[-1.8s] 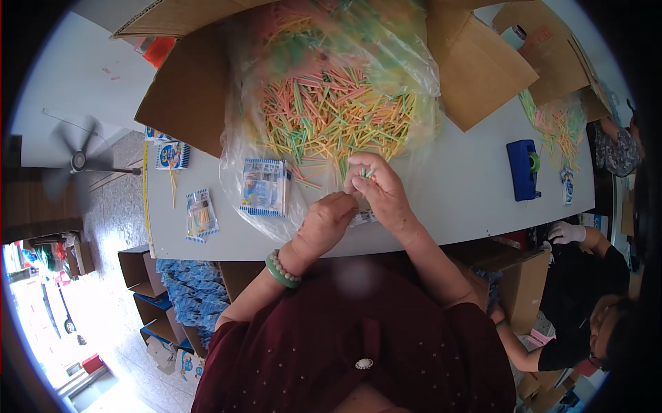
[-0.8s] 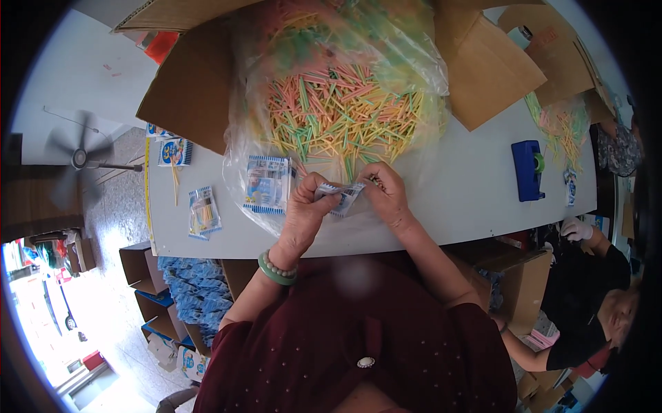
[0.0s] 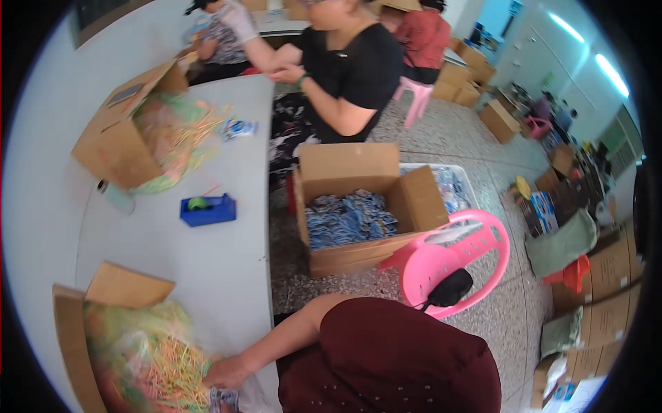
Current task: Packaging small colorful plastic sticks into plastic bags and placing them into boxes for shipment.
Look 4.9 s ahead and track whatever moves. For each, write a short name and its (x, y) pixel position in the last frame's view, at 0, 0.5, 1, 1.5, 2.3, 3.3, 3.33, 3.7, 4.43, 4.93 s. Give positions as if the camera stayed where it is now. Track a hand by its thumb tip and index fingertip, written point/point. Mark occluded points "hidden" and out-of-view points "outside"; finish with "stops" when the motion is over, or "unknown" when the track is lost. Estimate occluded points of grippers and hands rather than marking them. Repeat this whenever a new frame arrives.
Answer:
small blue and white printed bag: (223, 400) (220, 399) (216, 398) (212, 398) (226, 397) outside outside (236, 402) stops
bunch of colorful sticks: hidden hidden hidden hidden hidden hidden hidden (198, 411) (208, 412) (207, 401)
left hand: (222, 403)/(214, 395) (218, 375)/(214, 366) (213, 361)/(210, 352) (204, 397)/(195, 391) (231, 400)/(238, 404) outside outside (238, 401)/(244, 408) (230, 398)/(240, 405) (235, 397)/(241, 401)
right hand: (217, 389)/(213, 386) (194, 375)/(195, 371) (215, 375)/(206, 371) (221, 378)/(215, 376) (226, 392)/(220, 391) (236, 378)/(236, 377) (235, 380)/(236, 378) (172, 402)/(176, 401) (192, 407)/(193, 403) (186, 397)/(192, 395)

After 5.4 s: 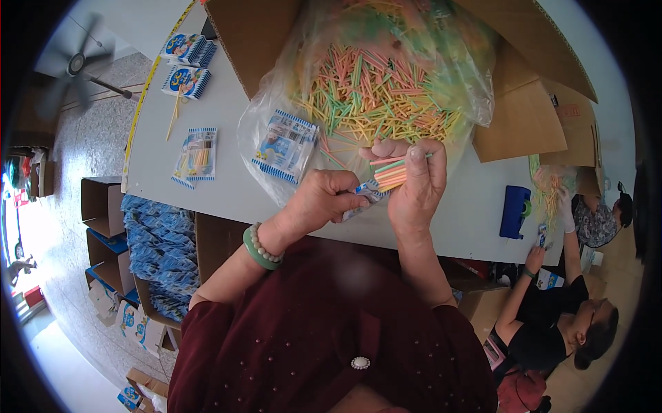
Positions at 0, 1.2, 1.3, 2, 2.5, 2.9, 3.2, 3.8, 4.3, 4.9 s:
small blue and white printed bag: (363, 197) (368, 197) (368, 197) (368, 185) (368, 193) (365, 179) (365, 205) (354, 179) (372, 174) (381, 180)
bunch of colorful sticks: (391, 171) (394, 170) (395, 170) (407, 169) (397, 178) (388, 183) (401, 167) hidden hidden hidden
left hand: (367, 203)/(357, 204) (367, 197)/(357, 203) (366, 198)/(356, 204) (359, 190)/(357, 195) (367, 205)/(361, 187) (345, 197)/(343, 185) (349, 187)/(345, 177) (357, 197)/(345, 184) (359, 183)/(355, 178) (364, 177)/(358, 176)
right hand: (419, 148)/(407, 147) (417, 153)/(414, 151) (420, 151)/(415, 149) (429, 157)/(427, 155) (389, 171)/(392, 171) (381, 180)/(386, 174) (394, 168)/(389, 157) (389, 166)/(382, 154) (391, 158)/(382, 147) (386, 175)/(384, 159)

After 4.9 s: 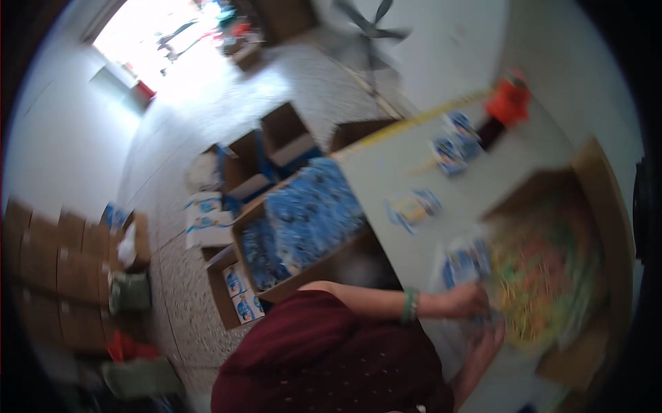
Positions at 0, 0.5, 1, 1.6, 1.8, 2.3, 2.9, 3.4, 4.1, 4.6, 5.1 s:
small blue and white printed bag: (484, 324) (468, 309) (468, 306) (468, 318) (471, 320) (471, 321) (479, 311) (471, 309) (471, 304) (420, 201) (408, 216)
bunch of colorful sticks: hidden hidden (495, 330) (502, 317) (499, 318) (487, 320) (477, 315) (469, 311) hidden hidden hidden
left hand: (480, 314)/(477, 310) (468, 309)/(462, 303) (466, 310)/(460, 302) (468, 325)/(464, 319) (469, 326)/(464, 320) (469, 324)/(467, 320) (479, 311)/(484, 312) (471, 309)/(480, 306) (466, 301)/(465, 297) (423, 212)/(425, 206) (411, 212)/(412, 209)
right hand: (489, 324)/(495, 313) (480, 315)/(480, 314) (506, 321)/(505, 322) (521, 316)/(520, 314) (519, 317)/(518, 315) (508, 313)/(501, 313) (484, 315)/(489, 308) (467, 317)/(475, 313) (456, 301)/(459, 295) (452, 297)/(452, 291) (447, 300)/(448, 297)

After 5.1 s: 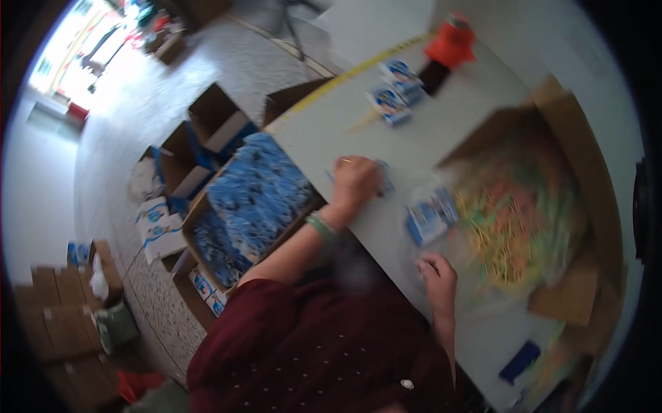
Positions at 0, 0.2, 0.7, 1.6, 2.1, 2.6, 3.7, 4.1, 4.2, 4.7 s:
small blue and white printed bag: (370, 181) (375, 192) (376, 196) (377, 175) (389, 182) stops
bunch of colorful sticks: hidden (372, 196) (372, 199) (373, 188) (373, 181) stops
left hand: (374, 176)/(375, 173) (349, 165)/(346, 153) (362, 180)/(360, 174) (397, 198)/(398, 183) (439, 275)/(448, 271) (432, 310)/(450, 304) (445, 314)/(455, 306) (515, 277)/(530, 286) (529, 261)/(545, 272) (516, 272)/(530, 276)
right hand: (425, 264)/(424, 261) (428, 269)/(427, 263) (368, 235)/(369, 214) (413, 264)/(414, 256) (463, 308)/(471, 301) (486, 309)/(493, 313) (504, 285)/(508, 291) (505, 295)/(504, 298) (504, 295)/(504, 298) (510, 289)/(519, 284)

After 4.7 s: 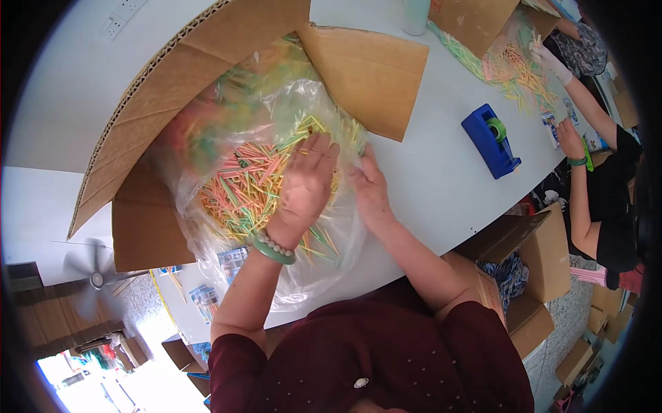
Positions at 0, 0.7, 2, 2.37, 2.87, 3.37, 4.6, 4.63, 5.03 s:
left hand: (321, 166)/(331, 142) (322, 172)/(326, 145) (344, 229)/(333, 213) (365, 239)/(363, 231) (322, 186)/(313, 160) (309, 258)/(307, 246) (322, 271)/(322, 271) (321, 271)/(321, 271) (315, 271)/(317, 268)
right hand: (350, 168)/(354, 143) (332, 181)/(335, 169) (345, 168)/(354, 147) (350, 180)/(361, 179) (370, 180)/(376, 177) (306, 171)/(290, 158) (303, 166)/(298, 164) (305, 166)/(300, 163) (285, 161)/(289, 161)

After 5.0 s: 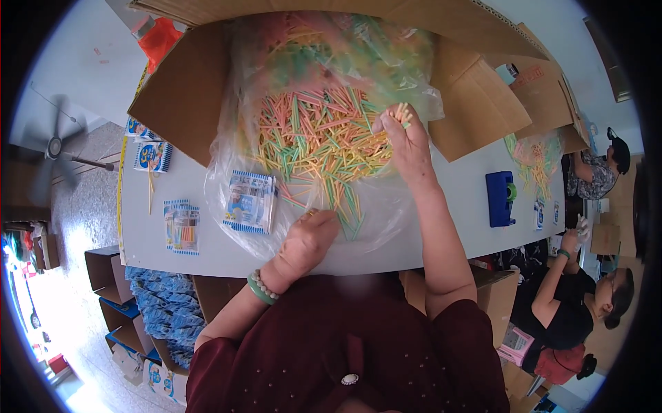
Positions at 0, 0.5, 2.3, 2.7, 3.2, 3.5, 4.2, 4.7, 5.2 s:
bunch of colorful sticks: (400, 117) (345, 209) hidden hidden (346, 217) (335, 220) (337, 208) (350, 212) (346, 207)
small blue and white printed bag: (249, 201) (249, 201) (249, 201) (249, 201) (249, 201) (252, 196) (307, 207) (317, 220) (317, 215)
left hand: (330, 232)/(335, 229) (320, 238)/(334, 228) (346, 222)/(350, 204) (345, 227)/(350, 202) (259, 192)/(237, 176) (249, 186)/(229, 183) (306, 203)/(311, 197) (313, 213)/(309, 217) (313, 215)/(310, 216)
right hand: (381, 118)/(381, 120) (347, 216)/(358, 214) (335, 219)/(334, 208) (332, 222)/(336, 212) (338, 218)/(341, 212) (335, 221)/(334, 217) (331, 209)/(326, 200) (327, 216)/(328, 215) (338, 206)/(336, 205)

